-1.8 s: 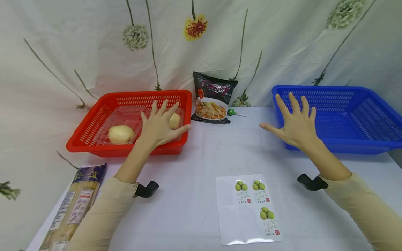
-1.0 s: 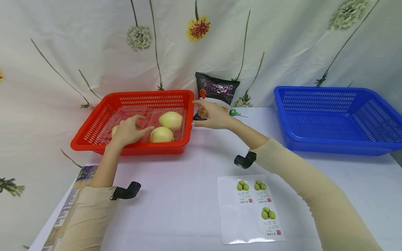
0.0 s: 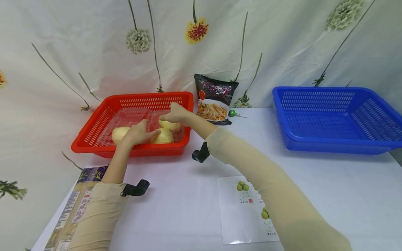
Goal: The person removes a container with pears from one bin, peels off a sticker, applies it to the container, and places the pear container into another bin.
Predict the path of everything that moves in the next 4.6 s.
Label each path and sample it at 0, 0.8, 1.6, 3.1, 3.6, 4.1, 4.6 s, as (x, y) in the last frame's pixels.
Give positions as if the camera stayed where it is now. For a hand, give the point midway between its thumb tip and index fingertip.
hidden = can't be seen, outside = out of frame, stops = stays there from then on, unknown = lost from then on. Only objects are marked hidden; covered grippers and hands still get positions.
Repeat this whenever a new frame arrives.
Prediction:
clear plastic container with two pears: (165, 128) (163, 127) (154, 121) (221, 117) (237, 135) (235, 145) (234, 145)
left hand: (146, 126) (143, 125) (129, 110) (194, 109) (212, 128) (210, 136) (202, 145)
right hand: (158, 112) (159, 114) (158, 114) (235, 110) (250, 130) (247, 143) (254, 131)

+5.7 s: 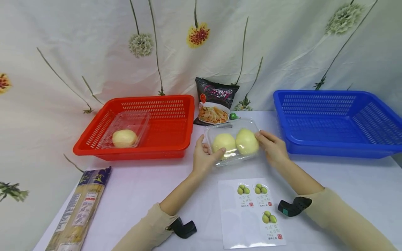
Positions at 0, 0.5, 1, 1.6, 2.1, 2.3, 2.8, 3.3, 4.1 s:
white pear label sticker: (263, 195) (263, 195) (263, 195) (263, 195) (263, 195) (263, 195) (268, 188) (262, 159) (230, 138)
left hand: (206, 141) (208, 139) (223, 165) (226, 192) (225, 192) (225, 192) (225, 193) (226, 190) (221, 146)
right hand: (251, 133) (250, 140) (258, 159) (248, 185) (251, 188) (252, 186) (263, 178) (258, 154) (225, 130)

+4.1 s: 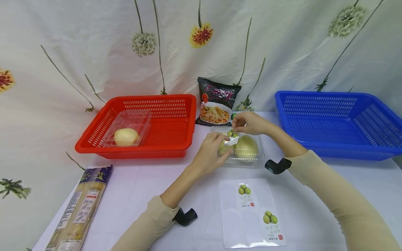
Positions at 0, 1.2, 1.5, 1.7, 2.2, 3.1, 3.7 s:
white pear label sticker: (232, 138) (231, 139) (232, 142) (232, 141) (232, 141) (232, 140) (241, 141)
left hand: (222, 146) (226, 157) (224, 155) (222, 150) (219, 139) (218, 123) (218, 132)
right hand: (227, 130) (220, 133) (222, 129) (223, 129) (227, 135) (243, 172) (243, 159)

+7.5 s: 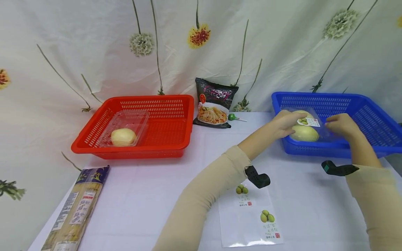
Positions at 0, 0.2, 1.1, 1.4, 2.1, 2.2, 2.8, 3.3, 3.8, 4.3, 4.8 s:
clear plastic container with one pear: (125, 130) (125, 130) (125, 130) (125, 130) (125, 130) (125, 130) (125, 130) (134, 131) (143, 124) (152, 111) (179, 106)
left hand: (294, 115) (286, 113) (184, 127) (149, 128) (106, 123) (104, 123) (106, 125) (119, 137) (127, 130) (128, 112) (152, 106)
right hand: (319, 119) (313, 111) (207, 126) (183, 127) (155, 124) (153, 124) (145, 131) (138, 136) (150, 124) (163, 109) (191, 104)

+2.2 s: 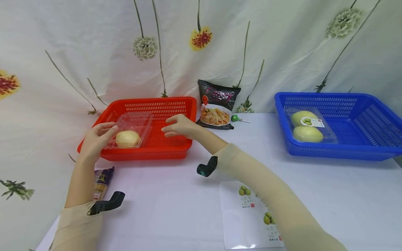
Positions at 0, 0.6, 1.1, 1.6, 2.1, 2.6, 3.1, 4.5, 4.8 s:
clear plastic container with one pear: (130, 130) (130, 130) (137, 132) (147, 126) (154, 113) (181, 107) (204, 112) (237, 144) (236, 146)
left hand: (108, 125) (110, 127) (123, 138) (131, 132) (131, 114) (155, 108) (177, 112) (212, 145) (212, 147)
right hand: (156, 126) (148, 132) (142, 137) (154, 125) (166, 111) (193, 106) (217, 110) (249, 144) (248, 146)

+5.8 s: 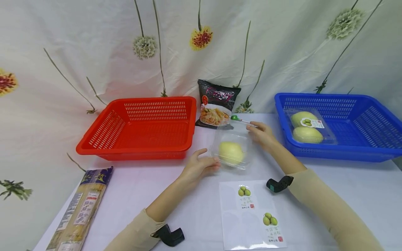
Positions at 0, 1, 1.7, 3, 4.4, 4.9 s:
white pear label sticker: (246, 197) (246, 197) (246, 197) (246, 198) (241, 139) (237, 138)
left hand: (204, 153) (212, 144) (224, 186) (220, 190) (230, 156) (233, 158)
right hand: (241, 124) (256, 144) (236, 187) (232, 190) (234, 131) (230, 133)

